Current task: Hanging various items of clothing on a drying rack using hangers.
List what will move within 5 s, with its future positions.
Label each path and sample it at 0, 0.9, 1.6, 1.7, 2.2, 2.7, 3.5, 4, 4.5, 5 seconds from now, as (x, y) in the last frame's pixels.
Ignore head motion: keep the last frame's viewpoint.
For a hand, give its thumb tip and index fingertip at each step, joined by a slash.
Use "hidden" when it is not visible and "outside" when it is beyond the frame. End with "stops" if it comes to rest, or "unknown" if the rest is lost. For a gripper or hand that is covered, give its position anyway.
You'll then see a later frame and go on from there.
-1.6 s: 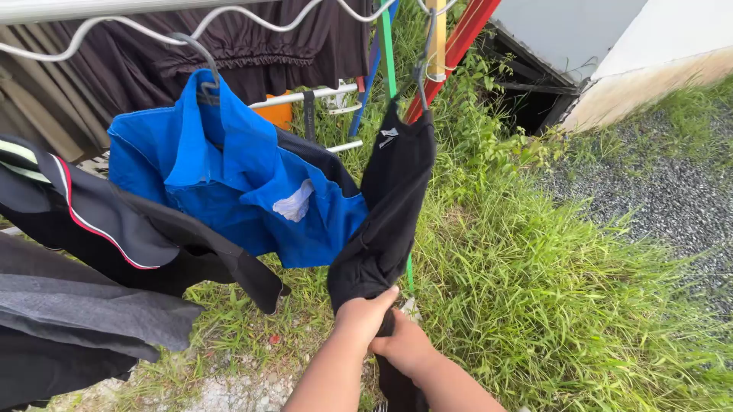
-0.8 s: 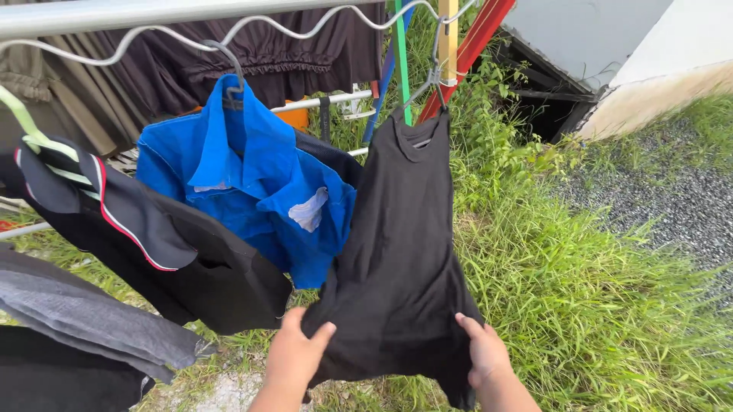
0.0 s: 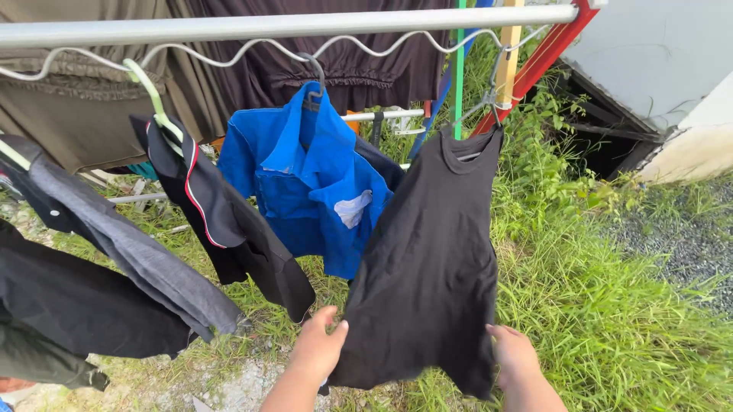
gray button-up shirt: (132, 252) (132, 252) (132, 252) (132, 252) (132, 252) (147, 219) (169, 241) (167, 242) (132, 248) (170, 255)
left hand: (340, 318)/(331, 308) outside (68, 409)/(75, 400) outside/(69, 405) outside outside (161, 367)/(168, 355) unknown
right hand: (490, 325)/(495, 326) (259, 337)/(264, 332) (184, 304)/(191, 270) (181, 302)/(188, 268) (175, 281)/(188, 253) (201, 272)/(214, 259) (237, 274)/(235, 268) (224, 271)/(218, 271) (185, 297)/(187, 275) (159, 299)/(163, 265)

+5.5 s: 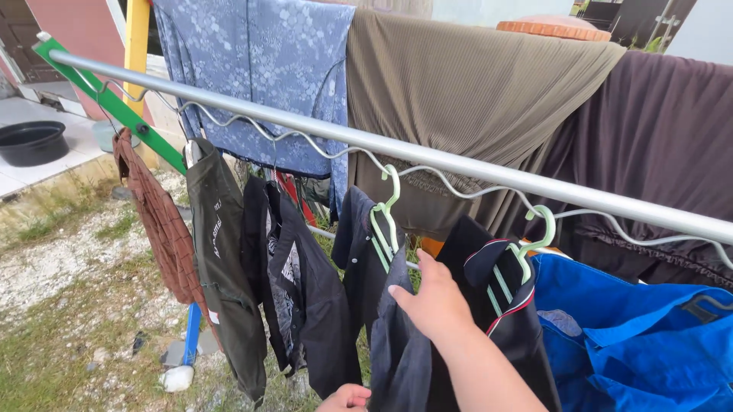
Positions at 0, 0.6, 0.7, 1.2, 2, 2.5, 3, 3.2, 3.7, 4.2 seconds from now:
gray button-up shirt: (389, 320) (384, 271) (386, 266) (367, 234) (426, 331) (434, 394) (341, 405) (320, 396) (265, 390) (221, 387)
light green plastic hanger: (384, 223) (396, 212) (401, 214) (387, 202) (442, 272) (441, 338) (392, 392) (426, 388) (425, 316) (408, 255)
left hand: (367, 399)/(370, 393) (368, 308)/(367, 289) (368, 308)/(368, 287) (349, 286)/(345, 265) (400, 311)/(367, 280) (339, 322)/(332, 301) (285, 352)/(294, 343) (272, 363)/(286, 354) (270, 380)/(272, 377) (232, 350)/(242, 333)
right hand: (397, 289)/(424, 248) (416, 273)/(420, 265) (419, 273)/(424, 265) (394, 261)/(399, 249) (490, 328)/(491, 333) (526, 384)/(504, 356) (420, 386)/(421, 370) (425, 385)/(409, 375) (424, 278)/(423, 288) (451, 253)/(442, 229)

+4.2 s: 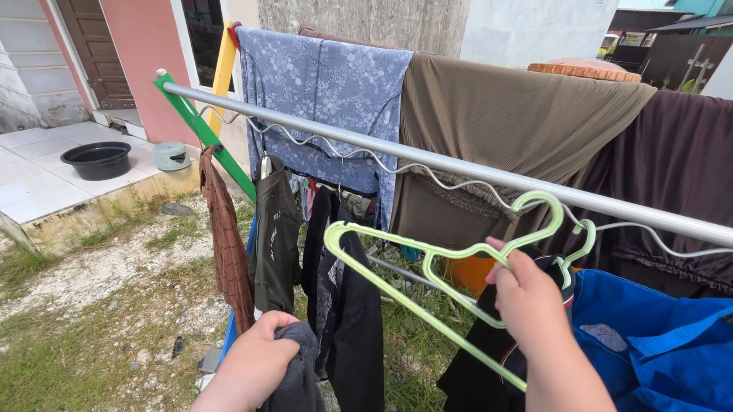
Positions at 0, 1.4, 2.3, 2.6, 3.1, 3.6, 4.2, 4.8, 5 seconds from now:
gray button-up shirt: (295, 372) (337, 409) outside outside outside outside outside outside outside
light green plastic hanger: (458, 269) (473, 241) stops
left hand: (295, 345)/(302, 332) (332, 340)/(347, 336) (314, 398)/(351, 396) (350, 410)/outside (291, 404)/(329, 397) (280, 403)/(294, 401) outside outside outside
right hand: (497, 270)/(487, 249) (405, 344)/(410, 341) outside outside outside (418, 389)/(408, 395) (386, 393)/(391, 389) (437, 389)/(443, 380) (450, 387)/(446, 384)

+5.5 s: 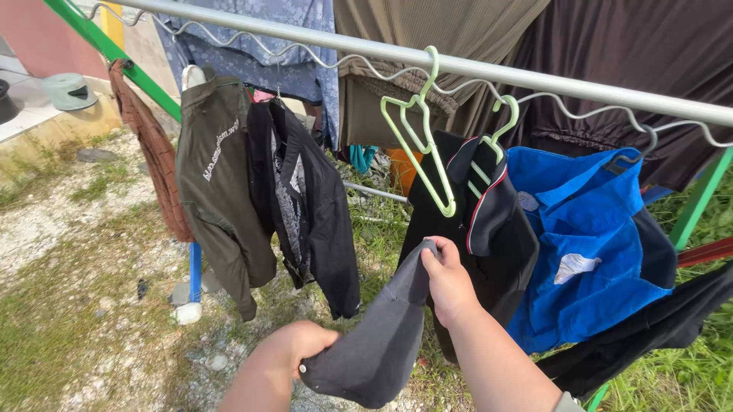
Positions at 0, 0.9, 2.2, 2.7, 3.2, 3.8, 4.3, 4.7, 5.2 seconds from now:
gray button-up shirt: (378, 338) (452, 353) (482, 380) (483, 358) (494, 390) (483, 378) (462, 361) (455, 372) (476, 320)
left hand: (341, 323)/(344, 338) (387, 283)/(398, 288) (473, 358)/(494, 329) (487, 279)/(494, 293) (493, 365)/(494, 350) (519, 325)/(533, 352) (467, 295)/(474, 322) (449, 302)/(437, 316) (447, 261)/(445, 274)
right hand: (426, 251)/(423, 244) (556, 361)/(562, 355) (494, 355)/(485, 326) (545, 375)/(544, 378) (561, 322)/(558, 321) (470, 358)/(456, 361) (465, 368)/(447, 356) (514, 367)/(507, 356) (619, 349)/(643, 350)

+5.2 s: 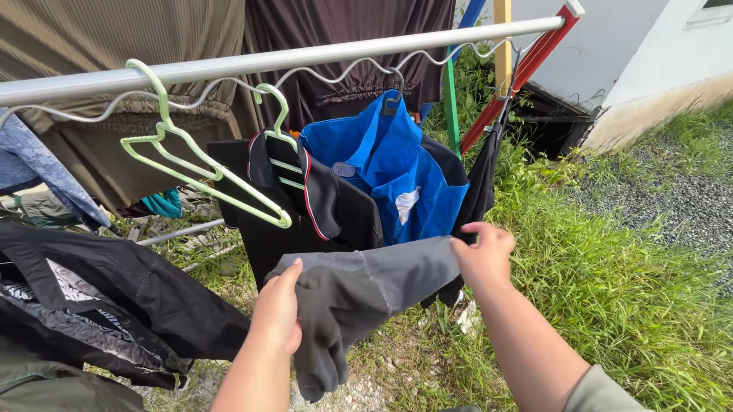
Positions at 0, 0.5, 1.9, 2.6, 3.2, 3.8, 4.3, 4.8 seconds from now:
gray button-up shirt: (349, 298) (351, 324) (231, 309) (282, 365) (314, 366) (352, 366) (389, 372) (394, 377)
light green plastic hanger: (186, 152) (186, 152) (141, 128) (330, 264) (339, 302) (380, 306) (430, 298) (444, 290)
left hand: (295, 265)/(303, 276) (323, 282)/(321, 260) (224, 319)/(229, 302) (229, 307)/(233, 305) (251, 306)/(255, 296) (309, 289)/(315, 265) (323, 310)/(288, 275) (364, 286)/(337, 293)
right hand: (450, 246)/(463, 236) (356, 300)/(362, 294) (223, 192)/(237, 200) (421, 302)/(422, 322) (409, 294)/(419, 307) (417, 312)/(414, 329) (477, 293)/(498, 311) (562, 257)/(504, 269)

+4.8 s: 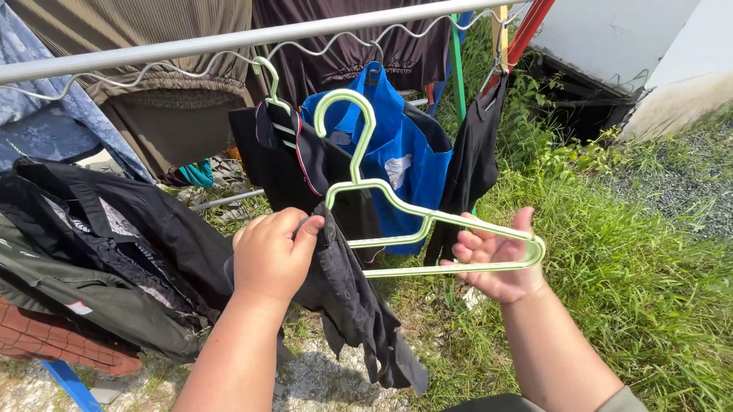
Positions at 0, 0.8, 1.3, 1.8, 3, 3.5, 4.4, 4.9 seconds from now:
gray button-up shirt: (344, 298) (353, 317) (357, 322) (352, 309) (378, 269) (390, 272) (371, 271) (325, 245)
light green plastic hanger: (372, 217) (308, 248) (329, 261) (327, 249) (372, 200) (379, 197) (363, 203) (320, 187)
left hand: (322, 221)/(304, 228) (265, 256)/(246, 260) (296, 273)/(277, 281) (297, 263)/(279, 267) (307, 222)/(297, 223) (345, 219)/(324, 193) (294, 237)/(261, 231) (260, 263)/(239, 250)
right hand: (513, 213)/(460, 223) (440, 244)/(434, 250) (389, 233)/(385, 236) (396, 250)/(398, 228) (438, 203)/(448, 199) (432, 203)/(441, 200) (431, 210)/(439, 196) (384, 202)/(399, 193)

